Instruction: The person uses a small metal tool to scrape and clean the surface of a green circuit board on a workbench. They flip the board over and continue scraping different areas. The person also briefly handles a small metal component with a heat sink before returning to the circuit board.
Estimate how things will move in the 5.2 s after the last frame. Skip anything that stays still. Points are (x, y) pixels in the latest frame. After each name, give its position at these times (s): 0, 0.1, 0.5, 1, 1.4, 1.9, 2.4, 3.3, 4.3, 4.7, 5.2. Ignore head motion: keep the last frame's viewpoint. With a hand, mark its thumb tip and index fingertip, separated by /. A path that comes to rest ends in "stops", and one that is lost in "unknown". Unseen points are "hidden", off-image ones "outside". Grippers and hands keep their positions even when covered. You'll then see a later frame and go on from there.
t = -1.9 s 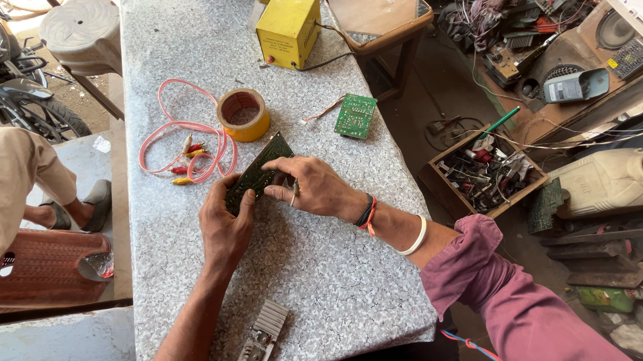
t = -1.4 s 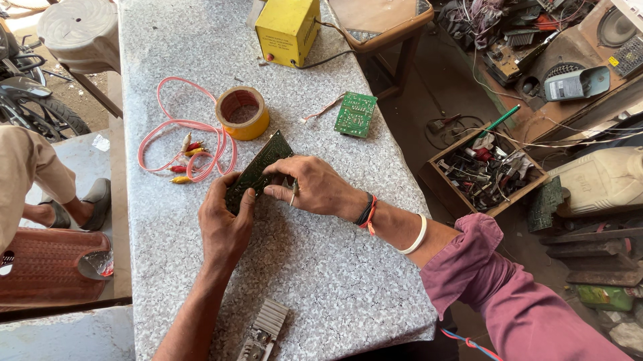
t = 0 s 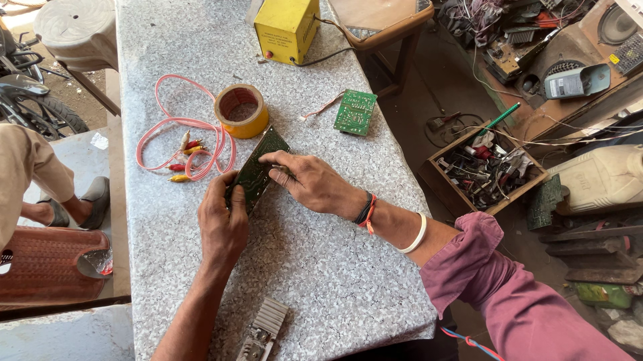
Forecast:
long green circuit board: (257, 169) (256, 169) (264, 177) (261, 188) (260, 189) (258, 188) (259, 188) (262, 187) stops
small tester screwdriver: (282, 169) (281, 169) (283, 174) (289, 179) (295, 175) (293, 178) (293, 178) (294, 179) (294, 182) (297, 176) (298, 173)
left hand: (239, 185)/(236, 173) (237, 185)/(236, 174) (240, 187)/(243, 178) (235, 191)/(241, 187) (231, 192)/(235, 187) (234, 190)/(234, 183) (241, 190)/(238, 180) stops
right hand: (269, 175)/(261, 160) (269, 174)/(257, 155) (268, 182)/(265, 142) (269, 183)/(269, 164) (274, 176)/(270, 147) (271, 180)/(267, 161) (270, 181)/(268, 160) (272, 180)/(268, 160) (270, 181)/(267, 159) (272, 174)/(270, 141) (274, 174)/(274, 155)

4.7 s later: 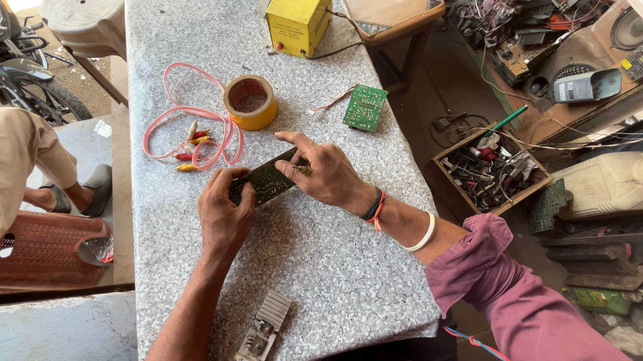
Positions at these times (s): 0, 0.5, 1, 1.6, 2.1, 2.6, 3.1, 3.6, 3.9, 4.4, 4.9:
small tester screwdriver: (303, 169) (305, 167) (305, 168) (303, 167) (305, 169) (303, 169) (316, 151) (307, 158) stops
left hand: (249, 184)/(246, 173) (253, 183)/(249, 172) (253, 184)/(249, 172) (252, 183)/(248, 171) (253, 184)/(249, 172) (252, 183)/(248, 172) (253, 184)/(248, 172) (248, 182)/(244, 174) (252, 174)/(245, 178) (255, 176)/(246, 182) (259, 176)/(249, 181)
right hand: (279, 167)/(278, 133) (281, 167)/(281, 147) (281, 168)/(281, 150) (281, 168)/(279, 149) (282, 169)/(280, 151) (282, 168)/(279, 149) (296, 139)/(291, 135) (288, 150)/(287, 148) (286, 154)/(291, 156) stops

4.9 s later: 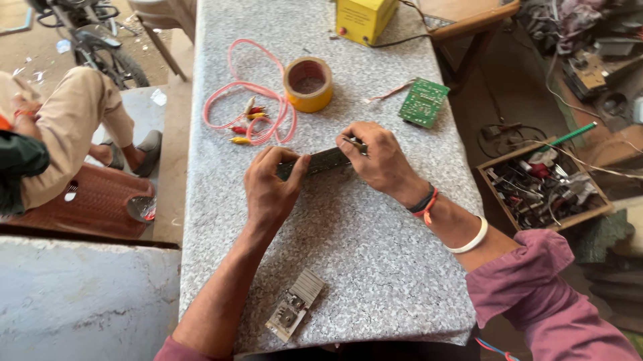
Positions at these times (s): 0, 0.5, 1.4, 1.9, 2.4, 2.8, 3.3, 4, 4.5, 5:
long green circuit board: (321, 161) (323, 160) (326, 159) (326, 158) (326, 158) (328, 158) (335, 164) (323, 194) (317, 193) (301, 170)
left hand: (307, 158)/(296, 162) (310, 158)/(298, 163) (312, 157)/(299, 161) (312, 156)/(299, 160) (312, 156)/(299, 162) (312, 155)/(299, 160) (318, 156)/(306, 162) (317, 165)/(302, 166) (346, 222)/(344, 167) (337, 191)/(316, 141)
right hand: (338, 140)/(343, 141) (337, 140)/(343, 141) (339, 137)/(346, 137) (339, 136)/(346, 137) (339, 137)/(346, 139) (341, 135)/(347, 136) (344, 134)/(356, 141) (334, 153)/(342, 152) (336, 153)/(342, 151) (334, 154)/(333, 139)

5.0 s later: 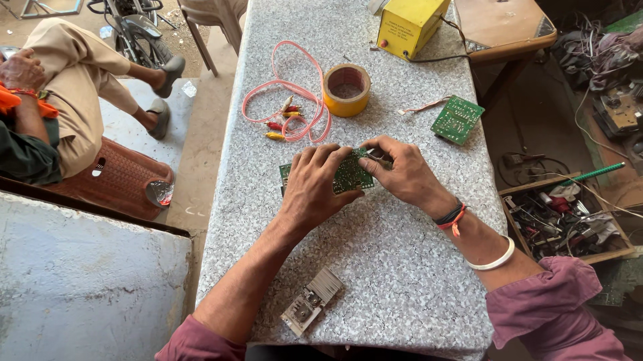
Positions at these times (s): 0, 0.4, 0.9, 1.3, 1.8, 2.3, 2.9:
long green circuit board: (328, 173) (333, 175) (332, 180) (339, 184) (340, 186) (342, 187) (343, 199)
small tester screwdriver: (380, 159) (382, 159) (387, 150) (367, 146) (403, 164) (405, 164) (396, 171)
left hand: (361, 198)/(347, 146) (345, 172)/(331, 155) (346, 173)/(332, 159) (351, 180)/(339, 164) (351, 182)/(340, 165) (351, 183)/(339, 167) (336, 182)/(334, 178)
right hand: (362, 161)/(362, 147) (366, 161)/(367, 150) (378, 152)/(373, 131) (382, 159)/(372, 145) (373, 157)/(371, 163) (384, 152)/(364, 171) (370, 180)/(368, 175)

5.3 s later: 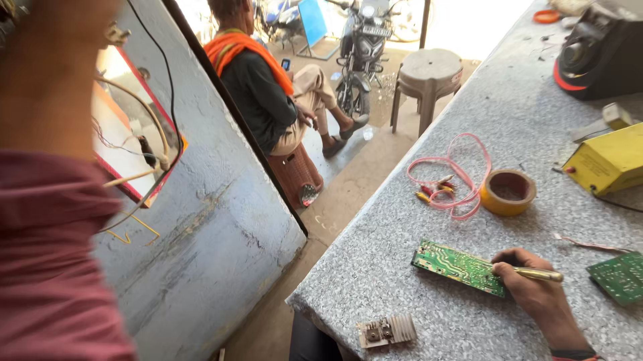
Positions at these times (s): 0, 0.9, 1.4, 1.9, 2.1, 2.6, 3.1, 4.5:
long green circuit board: (462, 269) (463, 263) (466, 263) (465, 266) (467, 267) (514, 267) (517, 286) (505, 289)
small tester screwdriver: (524, 272) (525, 265) (525, 265) (529, 269) (534, 270) (592, 285) (584, 315) (567, 304)
right hand: (494, 263)/(489, 260) (489, 250)/(487, 249) (492, 253)/(489, 251) (496, 256)/(493, 252) (499, 258)/(497, 253) (549, 255)/(544, 254) (549, 288)/(553, 285) (537, 286)/(540, 279)

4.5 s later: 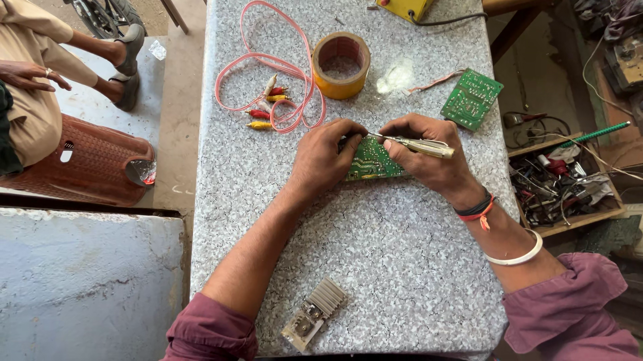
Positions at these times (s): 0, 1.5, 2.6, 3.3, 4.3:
small tester screwdriver: (413, 143) (398, 143) (394, 143) (394, 142) (405, 142)
right hand: (386, 143)/(385, 133) (374, 144)/(371, 140) (372, 145)/(368, 138) (372, 145)/(368, 138) (379, 146)/(373, 137)

